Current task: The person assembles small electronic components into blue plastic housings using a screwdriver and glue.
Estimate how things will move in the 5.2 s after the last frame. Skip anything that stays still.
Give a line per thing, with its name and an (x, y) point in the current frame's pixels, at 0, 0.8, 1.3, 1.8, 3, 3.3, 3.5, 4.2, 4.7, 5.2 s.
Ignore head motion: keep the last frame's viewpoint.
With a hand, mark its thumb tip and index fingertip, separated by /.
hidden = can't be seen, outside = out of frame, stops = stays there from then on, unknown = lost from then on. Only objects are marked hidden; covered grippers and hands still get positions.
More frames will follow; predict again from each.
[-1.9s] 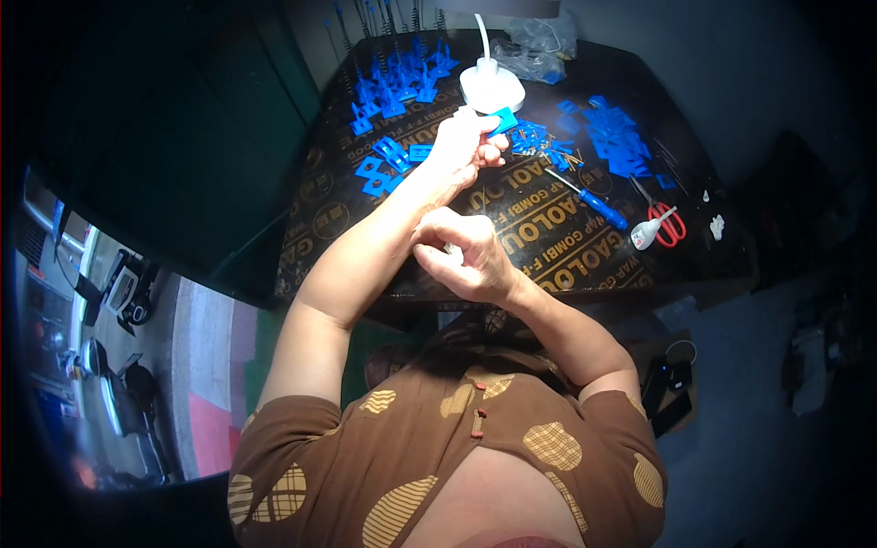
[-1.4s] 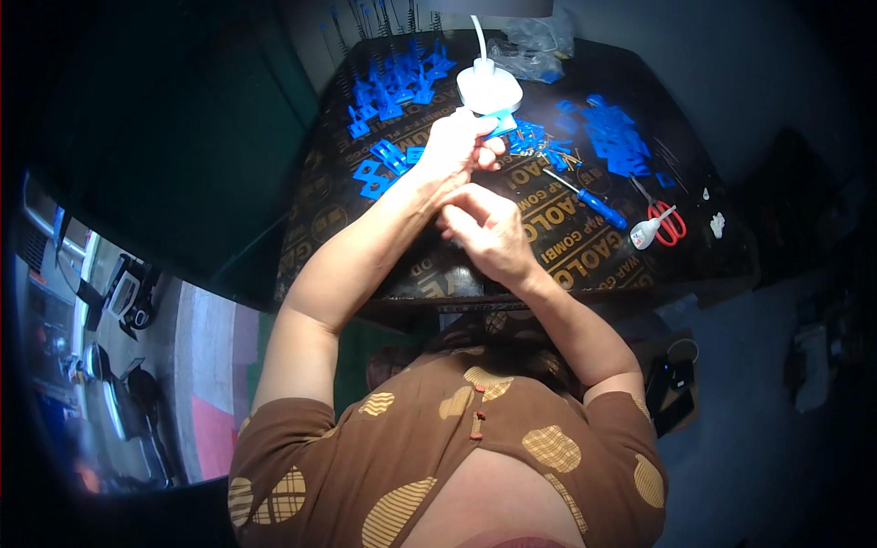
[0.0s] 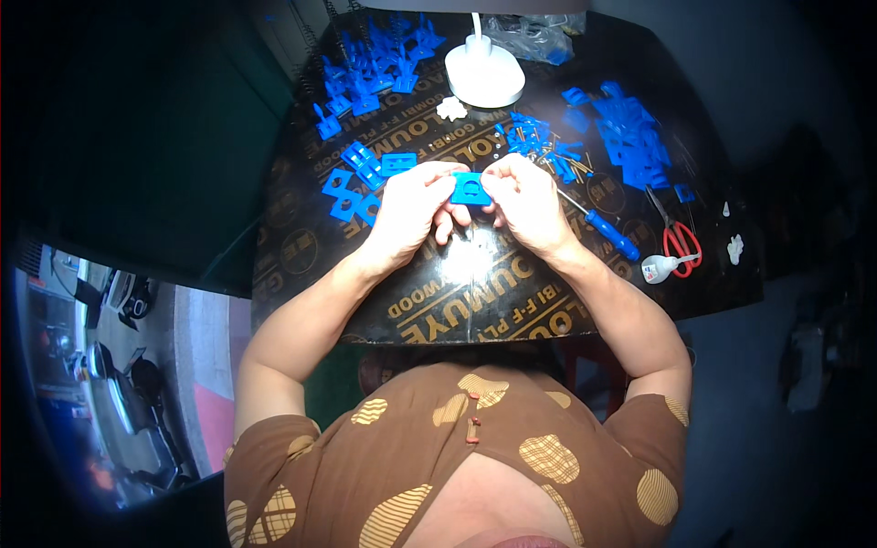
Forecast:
blue rectangular plastic housing: (470, 189) (468, 204) (468, 203) (468, 206) (468, 209) (468, 195) (465, 189) (465, 186) (468, 184) (438, 237)
left hand: (453, 177)/(465, 173) (451, 193)/(454, 193) (451, 191)/(457, 192) (458, 192)/(469, 191) (457, 193)/(466, 194) (458, 198)/(465, 184) (456, 194)/(460, 176) (457, 193)/(459, 175) (449, 193)/(453, 181) (420, 249)/(426, 235)
right hand: (484, 176)/(486, 181) (481, 192)/(484, 197) (482, 193)/(485, 198) (479, 192)/(483, 199) (479, 195)/(482, 200) (485, 185)/(482, 189) (491, 180)/(480, 186) (479, 193)/(483, 184) (481, 203)/(482, 179) (548, 138)/(543, 125)

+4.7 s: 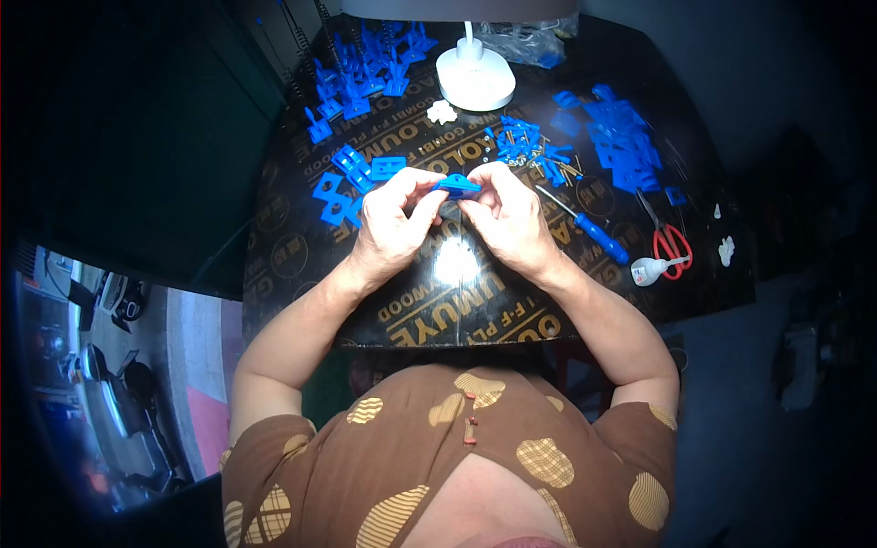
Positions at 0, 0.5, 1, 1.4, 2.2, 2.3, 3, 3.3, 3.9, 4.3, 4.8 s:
blue rectangular plastic housing: (458, 186) (427, 239) (431, 261) (431, 263) (431, 263) (431, 263) (431, 263) (431, 263) (431, 263) (428, 260) (451, 246)
left hand: (438, 196)/(442, 183) (409, 251)/(416, 238) (405, 276)/(418, 264) (365, 196)/(381, 170) (193, 211)/(189, 194) (187, 221)/(182, 207) (209, 145)/(208, 133) (389, 176)/(379, 178) (423, 230)/(404, 228) (434, 274)/(403, 244) (445, 263)/(439, 235)
right hand: (471, 206)/(471, 182) (537, 140)/(533, 128) (595, 142)/(587, 133) (581, 164)/(574, 156) (588, 176)/(577, 169) (592, 178)/(581, 171) (593, 151)/(591, 142) (575, 136)/(572, 136) (565, 158)/(566, 158) (564, 151)/(572, 151) (499, 176)/(494, 175)

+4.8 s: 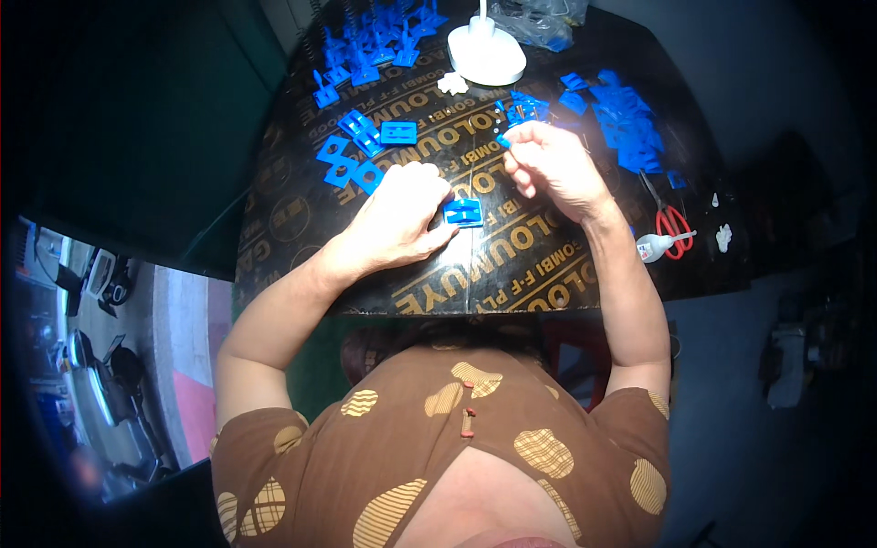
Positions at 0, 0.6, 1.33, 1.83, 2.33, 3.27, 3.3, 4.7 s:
small blue plastic lever: (504, 141) (487, 157) (476, 200) (475, 201) (466, 205) hidden hidden (481, 194)
left hand: (452, 231)/(447, 202) (453, 228)/(452, 199) (464, 231)/(459, 200) (465, 230)/(460, 200) (464, 227)/(459, 199) (464, 225)/(457, 198) (464, 225)/(457, 198) (470, 212)/(474, 201)
right hand: (512, 145)/(506, 145) (503, 152)/(497, 156) (485, 195)/(486, 192) (482, 196)/(483, 193) (478, 205)/(477, 196) (465, 206)/(468, 199) (464, 206)/(467, 198) (481, 174)/(484, 192)

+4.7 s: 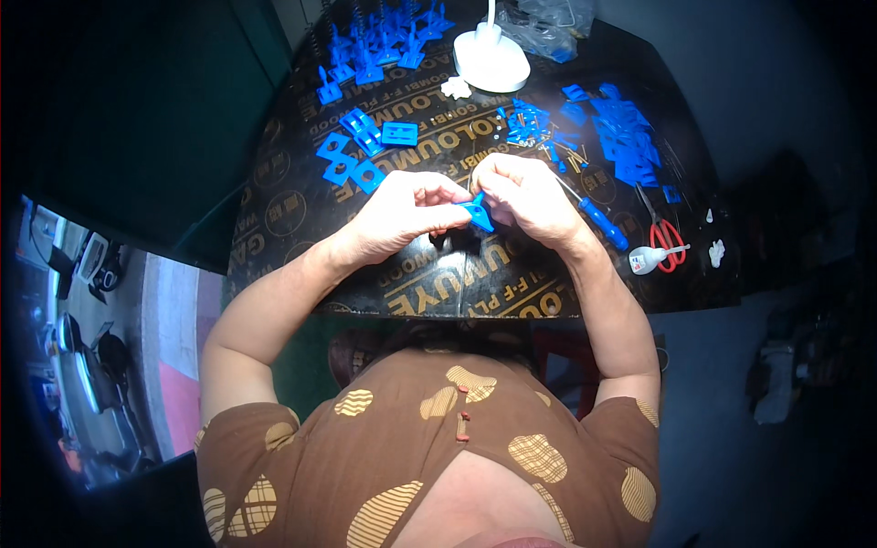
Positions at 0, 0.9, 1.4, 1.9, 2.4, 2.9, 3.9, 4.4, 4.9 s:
blue rectangular plastic housing: (476, 215) (471, 204) (474, 209) (473, 208) (473, 206) (472, 201) (433, 148) (437, 151) (440, 155)
small blue plastic lever: (478, 199) (481, 190) (481, 195) (482, 194) (480, 193) (482, 179) (429, 126) (434, 129) (438, 131)
left hand: (467, 216)/(471, 205) (463, 209)/(468, 196) (465, 211)/(470, 199) (467, 215)/(471, 197) (466, 214)/(468, 196) (462, 207)/(462, 187) (414, 150)/(418, 141) (418, 153)/(421, 144) (423, 158)/(427, 148)
right hand: (480, 179)/(482, 197) (486, 168)/(487, 185) (483, 174)/(485, 188) (483, 178)/(482, 190) (481, 175)/(479, 185) (487, 162)/(475, 173) (590, 134)/(586, 135) (603, 151)/(602, 152) (589, 144)/(588, 138)

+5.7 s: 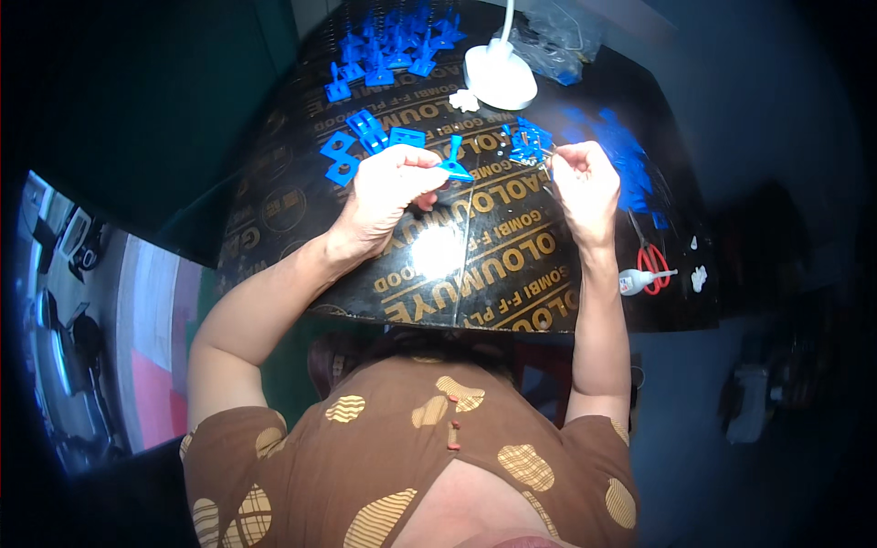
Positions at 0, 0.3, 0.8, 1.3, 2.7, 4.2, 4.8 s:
blue rectangular plastic housing: (455, 171) (454, 172) (458, 174) (466, 184) (452, 185) (458, 192) (460, 193)
small blue plastic lever: (455, 148) (456, 149) (458, 150) (475, 157) (444, 177) (453, 175) (459, 179)
thin brass screw: (547, 151) (505, 170) (490, 187) (488, 196) (469, 208) (475, 190) (473, 191)
left hand: (438, 175)/(438, 165) (445, 180)/(439, 167) (446, 182)/(441, 169) (440, 177)/(459, 168) (446, 193)/(452, 166) (445, 179)/(465, 171) (449, 188)/(465, 171)
right hand: (552, 159)/(555, 156) (510, 184)/(516, 175) (500, 192)/(504, 185) (500, 183)/(493, 189) (475, 191)/(475, 199) (487, 196)/(492, 188) (483, 193)/(486, 189)

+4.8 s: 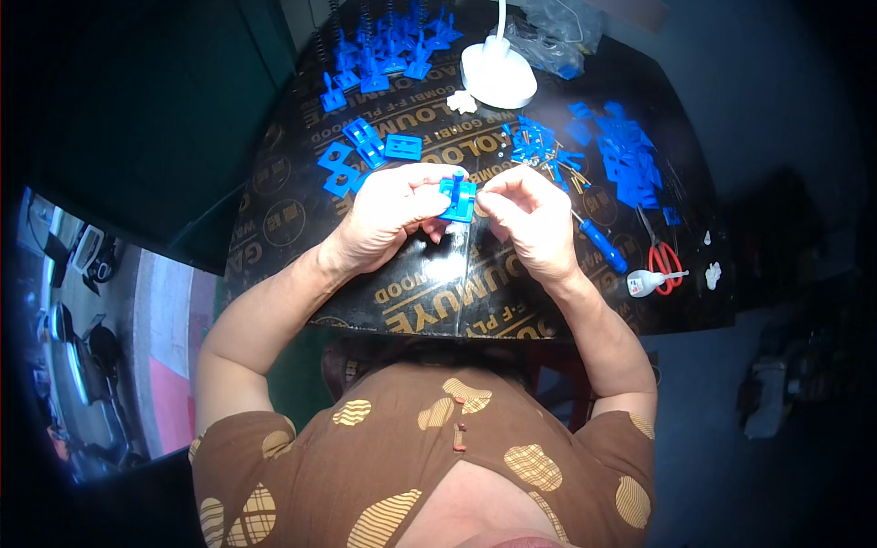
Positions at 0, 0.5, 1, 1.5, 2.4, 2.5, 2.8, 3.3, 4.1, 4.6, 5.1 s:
left hand: (445, 197)/(463, 177) (450, 211)/(455, 176) (447, 209)/(454, 175) (445, 211)/(451, 174) (440, 210)/(443, 172) (441, 210)/(444, 173) (444, 209)/(448, 173) (441, 194)/(452, 176) (443, 200)/(450, 175) (451, 212)/(451, 162) (453, 214)/(457, 161)
right hand: (482, 199)/(485, 195) (481, 192)/(483, 202) (480, 198)/(480, 203) (478, 202)/(478, 205) (478, 198)/(475, 215) (477, 199)/(474, 216) (477, 200)/(473, 220) (478, 195)/(471, 215) (480, 195)/(479, 210) (482, 194)/(479, 205) (487, 196)/(484, 197)

